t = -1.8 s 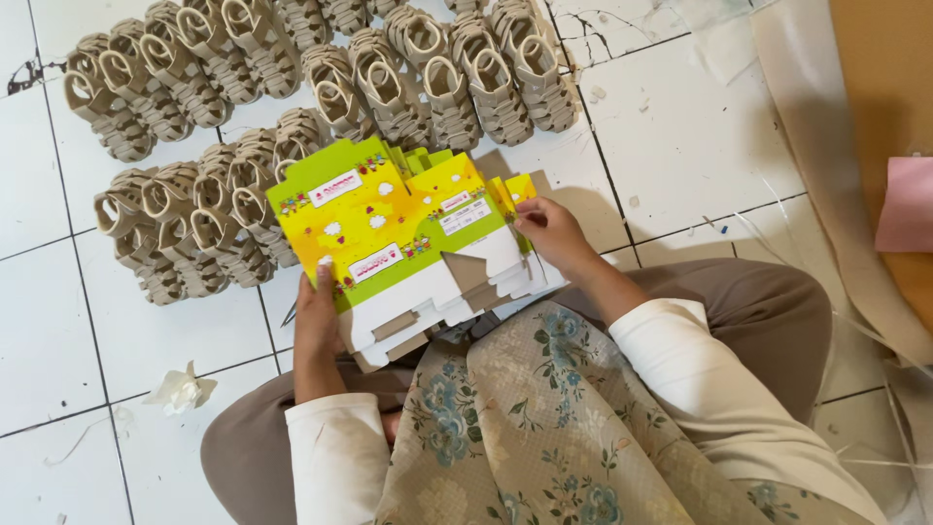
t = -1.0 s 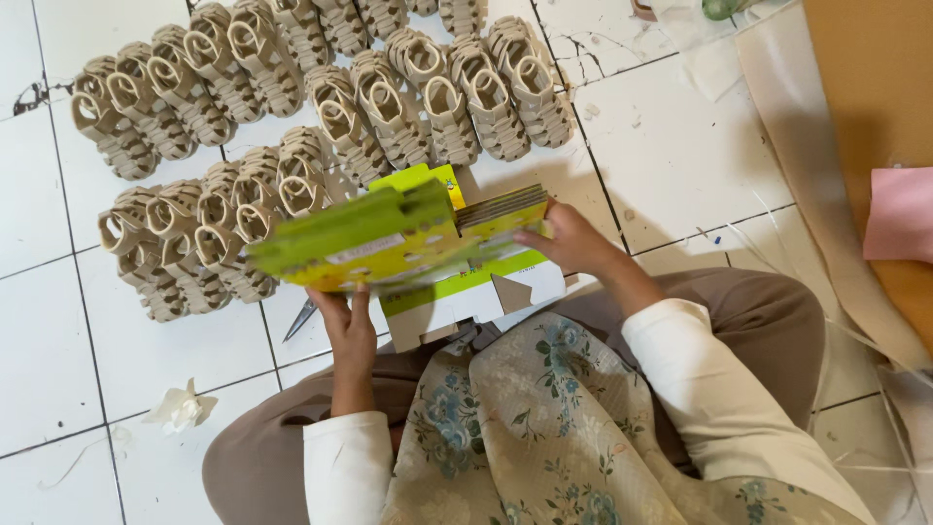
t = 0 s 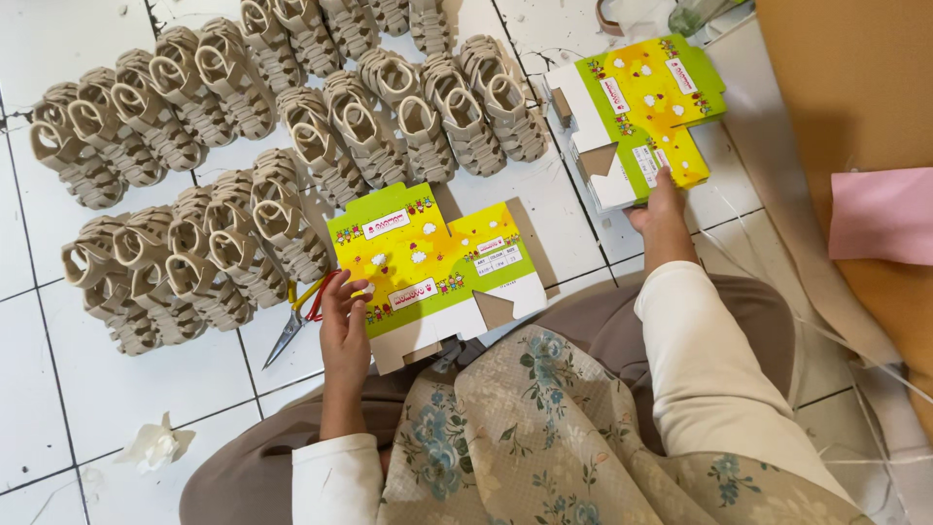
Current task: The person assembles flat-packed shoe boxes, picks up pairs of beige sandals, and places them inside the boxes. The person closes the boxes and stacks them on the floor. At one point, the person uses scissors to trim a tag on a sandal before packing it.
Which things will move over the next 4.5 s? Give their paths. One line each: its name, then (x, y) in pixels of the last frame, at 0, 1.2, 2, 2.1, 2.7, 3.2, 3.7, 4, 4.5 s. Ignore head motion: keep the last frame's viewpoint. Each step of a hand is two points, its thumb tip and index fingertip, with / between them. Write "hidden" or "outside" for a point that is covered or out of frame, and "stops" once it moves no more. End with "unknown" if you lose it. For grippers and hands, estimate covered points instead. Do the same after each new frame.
bunch of flat yellow-green shoe boxes: (641, 117) (621, 141) stops
bunch of flat yellow-green shoe boxes: (433, 271) (410, 301) (384, 271) (353, 276) (363, 293) (378, 294) (367, 288) (347, 285) (340, 291)
left hand: (361, 303)/(349, 274) (363, 320)/(351, 305) (318, 313)/(322, 304) (284, 315)/(297, 305) (288, 319)/(304, 307) (298, 316)/(316, 305) (294, 317)/(309, 310) (269, 327)/(294, 311) (270, 329)/(293, 309)
right hand: (666, 159)/(657, 156) (530, 246)/(527, 247) (533, 219)/(525, 216) (525, 236)/(527, 231) (520, 256)/(525, 256) (520, 250)/(518, 249) (498, 258)/(494, 256) (513, 260)/(521, 255) (496, 269)/(525, 250)

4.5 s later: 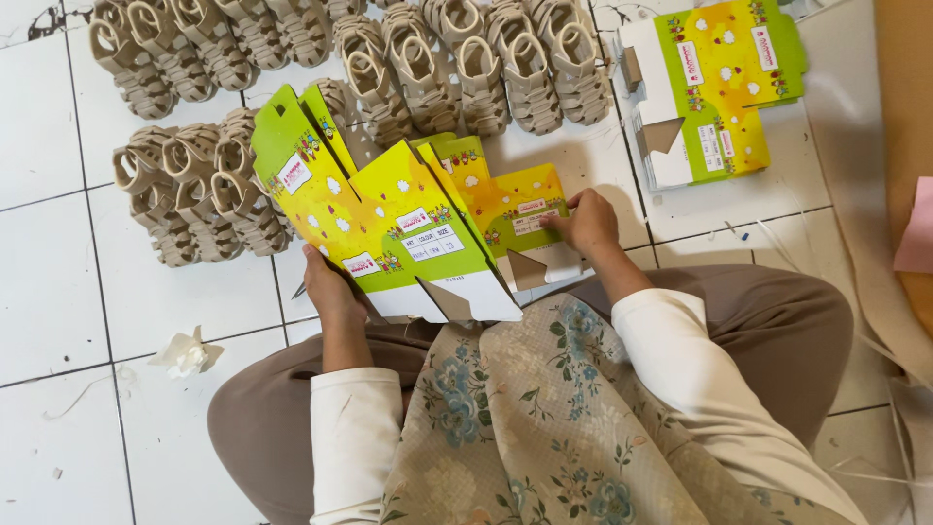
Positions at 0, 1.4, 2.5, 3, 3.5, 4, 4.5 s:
bunch of flat yellow-green shoe boxes: (382, 216) (409, 217) (411, 241) (395, 227) (403, 176) (431, 204) (654, 51)
left hand: (305, 247)/(329, 232) (316, 243)/(335, 229) (329, 240)/(357, 233) (323, 247)/(347, 236) (334, 237)/(318, 219) (374, 242)/(331, 216) (365, 233)/(361, 208)
right hand: (540, 222)/(574, 207) (560, 170)/(546, 172) (565, 198)/(563, 197) (545, 206)/(543, 205) (543, 198)/(545, 148) (543, 204)/(537, 181) (741, 114)/(741, 83)

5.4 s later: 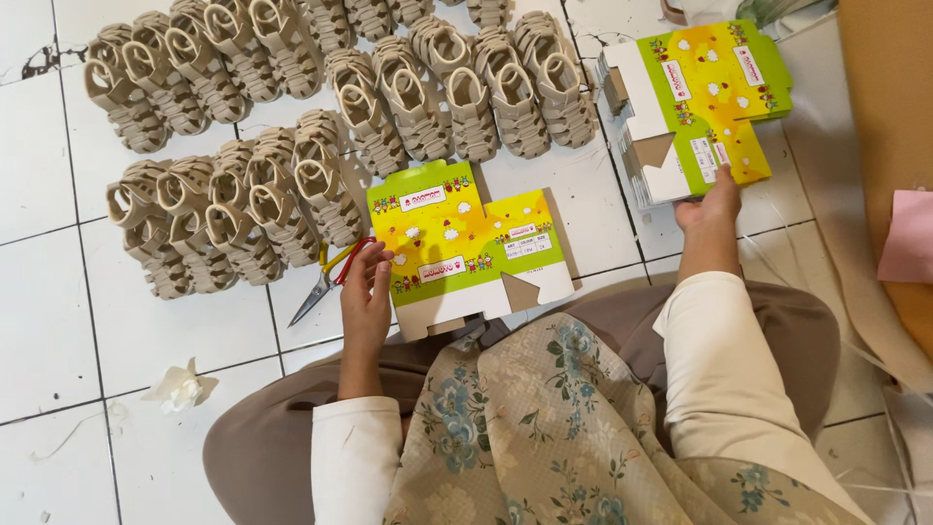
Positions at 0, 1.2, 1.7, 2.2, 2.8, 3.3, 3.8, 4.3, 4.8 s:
bunch of flat yellow-green shoe boxes: (466, 249) (448, 260) (388, 237) (430, 253) (404, 249) (444, 252) (448, 250) (427, 252) (438, 250)
left hand: (385, 264)/(382, 246) (387, 274)/(373, 263) (310, 268)/(319, 266) (353, 266)/(357, 259) (341, 279)/(340, 263) (375, 273)/(378, 259) (387, 275)/(377, 254) (366, 273)/(357, 253) (370, 273)/(365, 256)
right hand: (732, 152)/(714, 142) (555, 224)/(552, 223) (562, 227)/(558, 232) (550, 225)/(549, 232) (559, 222)/(556, 225) (552, 225)/(550, 229) (553, 221)/(548, 227) (553, 226)/(548, 228) (550, 228)/(544, 219)

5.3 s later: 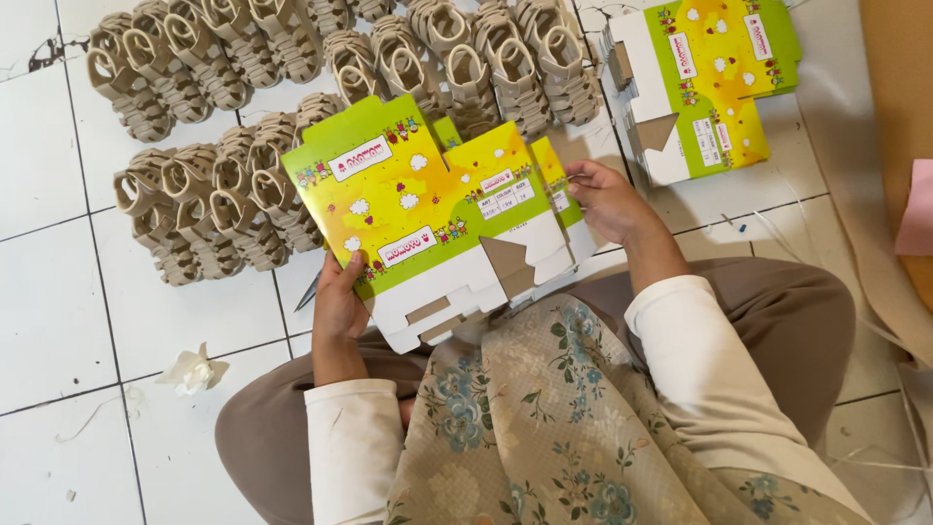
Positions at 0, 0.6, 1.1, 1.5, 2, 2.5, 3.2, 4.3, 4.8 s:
bunch of flat yellow-green shoe boxes: (426, 211) (439, 237) (442, 239) (442, 239) (410, 192) (434, 213) (476, 123) (727, 76) (720, 77)
left hand: (357, 256)/(356, 231) (376, 258)/(373, 241) (380, 256)/(377, 242) (378, 257)/(374, 241) (360, 253)/(333, 225) (376, 266)/(333, 227) (554, 404)/(571, 388) (387, 260)/(394, 249) (398, 265)/(389, 254)
right hand: (567, 184)/(560, 171) (563, 210)/(557, 214) (555, 204)/(555, 206) (551, 206)/(552, 204) (567, 183)/(543, 160) (560, 202)/(554, 157) (577, 169)/(580, 133) (731, 145)/(763, 148) (561, 205)/(562, 205)

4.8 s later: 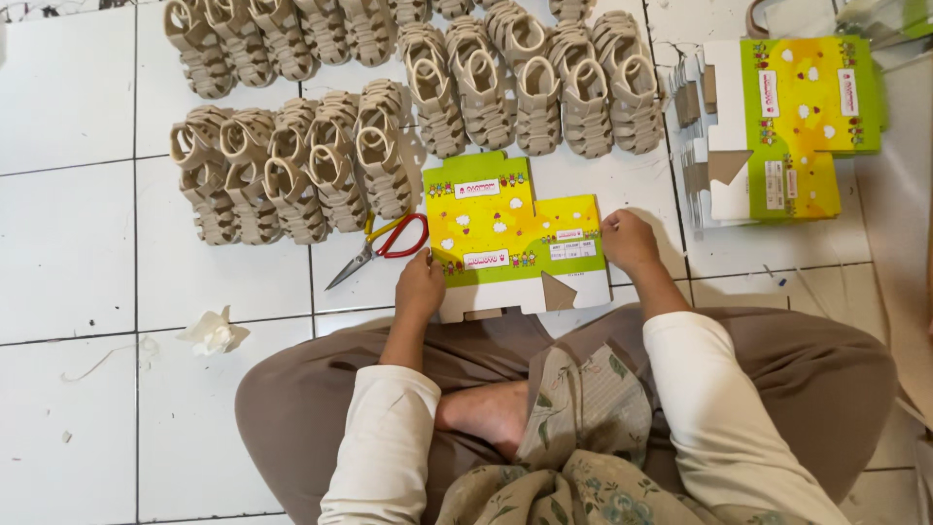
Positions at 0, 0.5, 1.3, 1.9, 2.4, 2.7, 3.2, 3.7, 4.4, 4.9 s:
yellow-green cardboard shoe box: (513, 238) (501, 249) (385, 266) (433, 287) (483, 254) (502, 248) (510, 255) (519, 269) (505, 243) (509, 240)
left hand: (436, 261)/(427, 249) (450, 266)/(431, 253) (526, 303)/(508, 283) (501, 295)/(552, 304) (494, 262)/(443, 212) (491, 259)/(449, 212) (498, 273)/(456, 227) (482, 256)/(470, 235) (481, 265)/(457, 238) (482, 263)/(451, 221)
right hand: (605, 229)/(606, 228) (595, 243)/(597, 239) (544, 267)/(509, 189) (528, 217)/(478, 203) (520, 194)/(514, 168) (570, 239)/(563, 207) (532, 262)/(563, 199) (562, 226)/(549, 226) (574, 255)/(582, 239) (543, 267)/(544, 261)

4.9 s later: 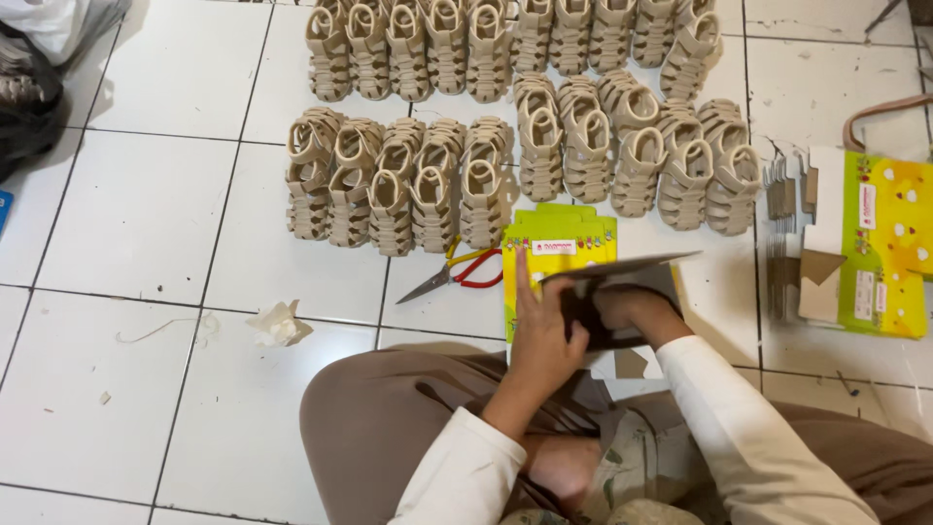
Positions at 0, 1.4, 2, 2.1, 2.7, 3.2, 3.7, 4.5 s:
pair of beige sandals: (538, 137) (477, 274) (457, 258) (451, 258) (431, 268) (430, 289) (434, 273) (427, 278)
left hand: (581, 319)/(566, 272) (538, 304)/(450, 241) (362, 278)/(421, 235) (351, 278)/(414, 231) (329, 304)/(376, 251) (333, 339)/(371, 250) (340, 312)/(391, 233) (330, 316)/(377, 235)
right hand: (609, 328)/(609, 321) (528, 312)/(531, 275) (511, 302)/(524, 283) (507, 308)/(515, 290) (500, 345)/(502, 323) (485, 335)/(479, 295) (469, 374)/(456, 348) (523, 381)/(516, 393)

